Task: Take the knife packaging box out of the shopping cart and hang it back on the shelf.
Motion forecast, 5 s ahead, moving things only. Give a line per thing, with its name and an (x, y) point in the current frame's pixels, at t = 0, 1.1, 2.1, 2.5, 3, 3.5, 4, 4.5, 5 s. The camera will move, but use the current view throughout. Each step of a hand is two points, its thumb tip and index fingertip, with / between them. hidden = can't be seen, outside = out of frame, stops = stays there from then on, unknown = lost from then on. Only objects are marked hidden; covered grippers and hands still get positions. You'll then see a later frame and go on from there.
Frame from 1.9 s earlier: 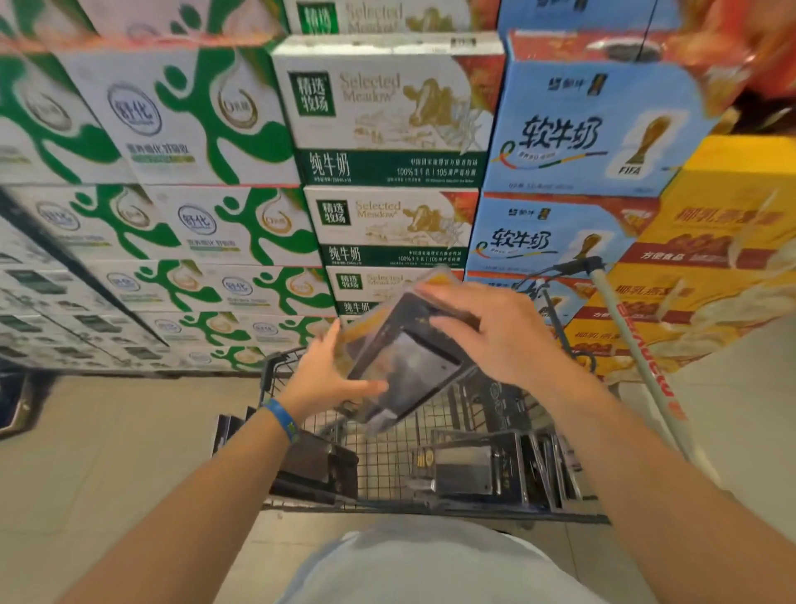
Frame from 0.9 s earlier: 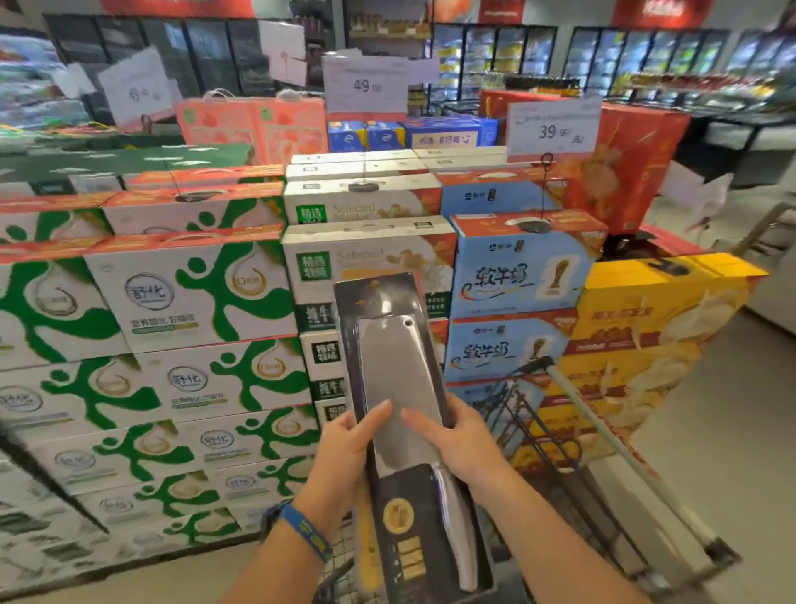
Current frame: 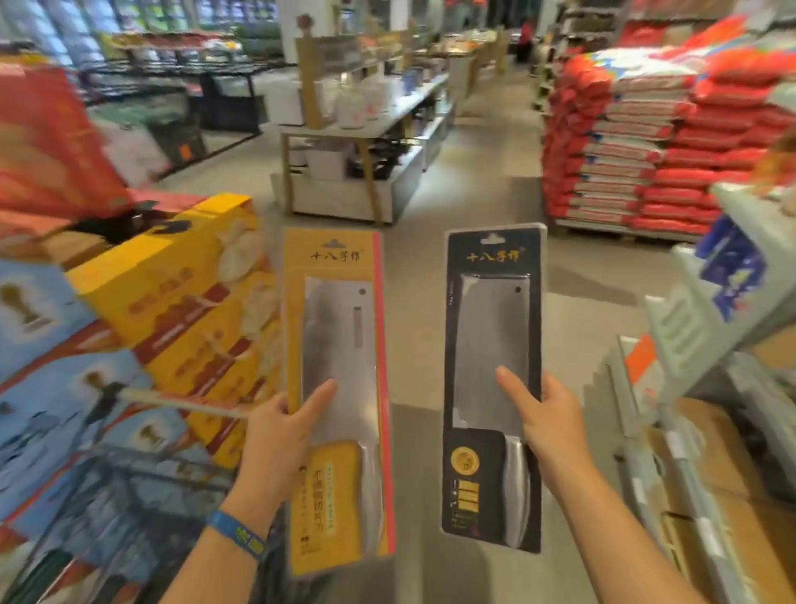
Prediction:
cleaver in yellow package: (338, 401) (752, 252) outside outside outside outside outside outside outside
cleaver in black package: (494, 389) outside hidden hidden hidden hidden hidden hidden hidden
left hand: (331, 383)/(315, 410) (779, 214)/(743, 249) outside outside outside outside outside outside outside
right hand: (499, 373)/(502, 368) outside unknown

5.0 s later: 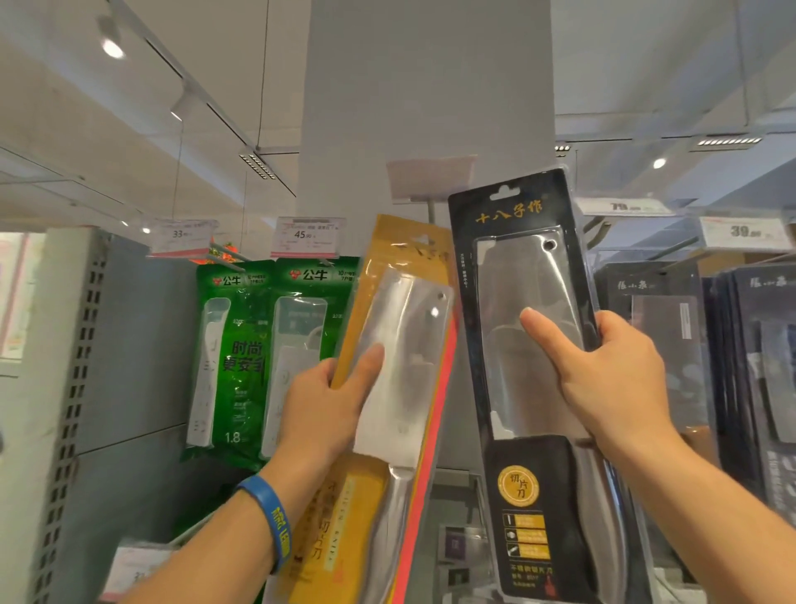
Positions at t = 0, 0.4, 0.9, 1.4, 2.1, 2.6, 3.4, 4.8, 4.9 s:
cleaver in yellow package: (379, 417) (390, 414) (402, 410) (399, 406) (321, 422) stops
cleaver in black package: (539, 392) (537, 388) (541, 395) (550, 396) (523, 406) (441, 448) (443, 412) (450, 419) (452, 420)
clear price tag holder: (430, 177) (430, 177) (430, 177) (430, 177) (430, 177) (432, 197) (419, 208) stops
left hand: (380, 348)/(366, 384) (384, 355)/(367, 395) (382, 344)/(369, 382) (388, 340)/(362, 388) (395, 320)/(370, 305) (434, 188)/(441, 187) (415, 193)/(434, 187) (423, 203)/(433, 183) (422, 204)/(433, 184)
right hand: (530, 308)/(585, 355) (529, 307)/(571, 345) (532, 314)/(581, 355) (540, 318)/(576, 355) (507, 319)/(542, 353) (441, 375)/(497, 418) (433, 344)/(473, 378) (434, 344)/(479, 380) (438, 343)/(486, 383)

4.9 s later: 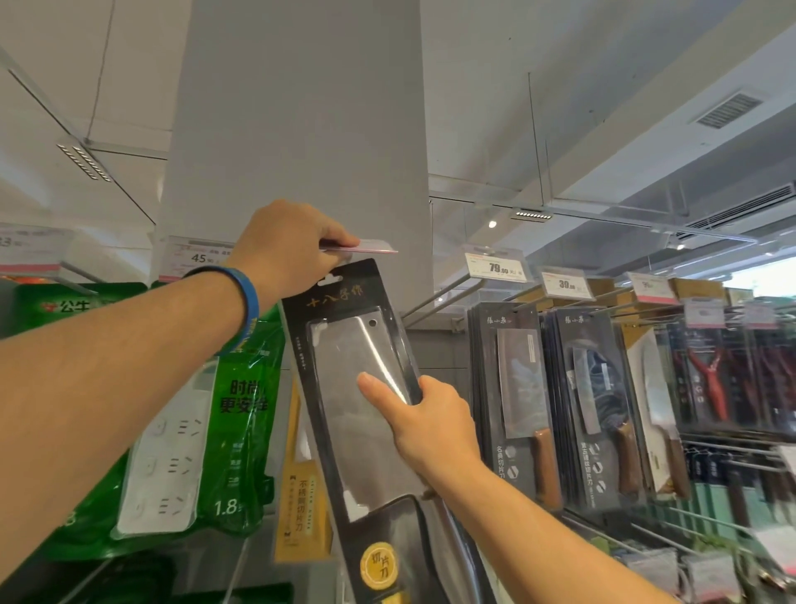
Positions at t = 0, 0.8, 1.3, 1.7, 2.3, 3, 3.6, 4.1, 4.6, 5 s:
cleaver in black package: (377, 448) (397, 444) (365, 455) (364, 457) (378, 461) (377, 448) (353, 438) (357, 442) (334, 441) (340, 434)
clear price tag holder: (359, 247) (359, 243) (353, 246) (352, 248) (349, 250) (358, 251) (354, 250) (352, 252) (356, 263) (355, 260)
left hand: (346, 241)/(354, 224) (348, 239)/(357, 226) (346, 239)/(356, 225) (344, 238)/(354, 225) (343, 241)/(355, 227) (347, 237)/(355, 227) (348, 239)/(353, 225) (351, 237)/(356, 226) (346, 248)/(354, 229) (350, 268)/(357, 242)
right hand: (365, 374)/(403, 409) (382, 367)/(418, 411) (346, 379)/(392, 413) (348, 381)/(396, 418) (380, 387)/(424, 432) (376, 370)/(410, 416) (357, 365)/(378, 388) (360, 368)/(387, 386) (336, 378)/(366, 395) (358, 399)/(375, 429)

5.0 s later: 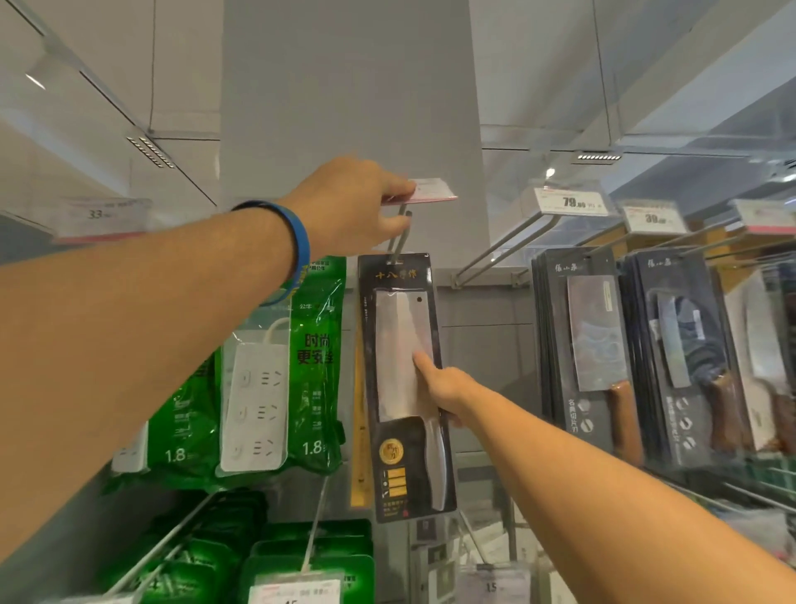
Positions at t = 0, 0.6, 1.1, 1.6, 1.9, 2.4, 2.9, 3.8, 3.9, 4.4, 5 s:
cleaver in black package: (405, 386) (392, 365) stops
left hand: (409, 212)/(415, 185) (531, 582)/outside unknown
right hand: (421, 352)/(439, 382) outside unknown

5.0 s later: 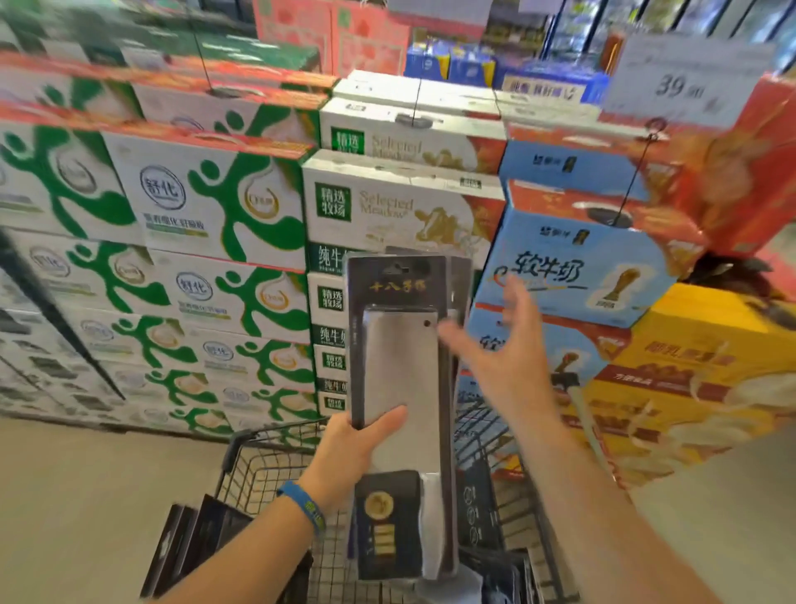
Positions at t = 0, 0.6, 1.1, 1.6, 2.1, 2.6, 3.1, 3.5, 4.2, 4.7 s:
cleaver in black package: (458, 411) (402, 396) (591, 458) outside outside hidden hidden hidden hidden hidden
cleaver in black package: (402, 417) (491, 416) outside hidden hidden hidden hidden hidden hidden hidden
left hand: (408, 417)/(400, 412) (417, 381)/(418, 391) (645, 448)/(619, 460) outside unknown
right hand: (421, 346)/(469, 301) (496, 407)/(522, 387) outside unknown

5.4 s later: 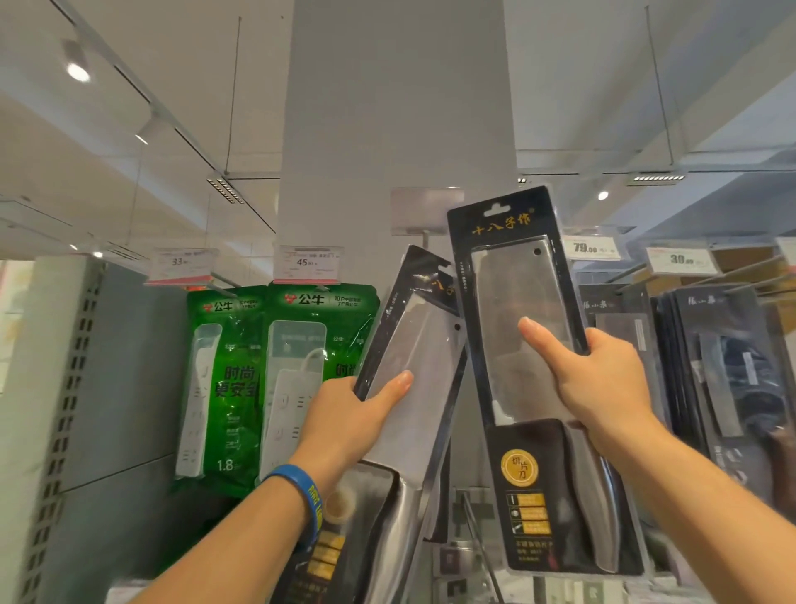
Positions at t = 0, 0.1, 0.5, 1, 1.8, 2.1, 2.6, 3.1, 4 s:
cleaver in black package: (388, 430) (384, 428) (367, 427) (396, 430) (420, 420) stops
cleaver in black package: (535, 380) (535, 379) (528, 385) (517, 392) (506, 417) (491, 422) (448, 462) (437, 479) (423, 436)
clear price tag holder: (427, 208) (427, 208) (427, 208) (427, 208) (432, 225) (436, 222) (435, 225) stops
left hand: (409, 375)/(394, 400) (403, 370)/(386, 394) (384, 365)/(354, 402) (404, 371)/(372, 393) (414, 223)/(415, 212) (411, 215)/(413, 211) (411, 221)/(403, 224) stops
right hand: (527, 320)/(574, 370) (527, 319)/(575, 370) (520, 327)/(557, 373) (509, 332)/(554, 365) (493, 358)/(532, 390) (482, 364)/(515, 399) (447, 405)/(480, 444) (430, 424)/(470, 466) (419, 383)/(440, 417)

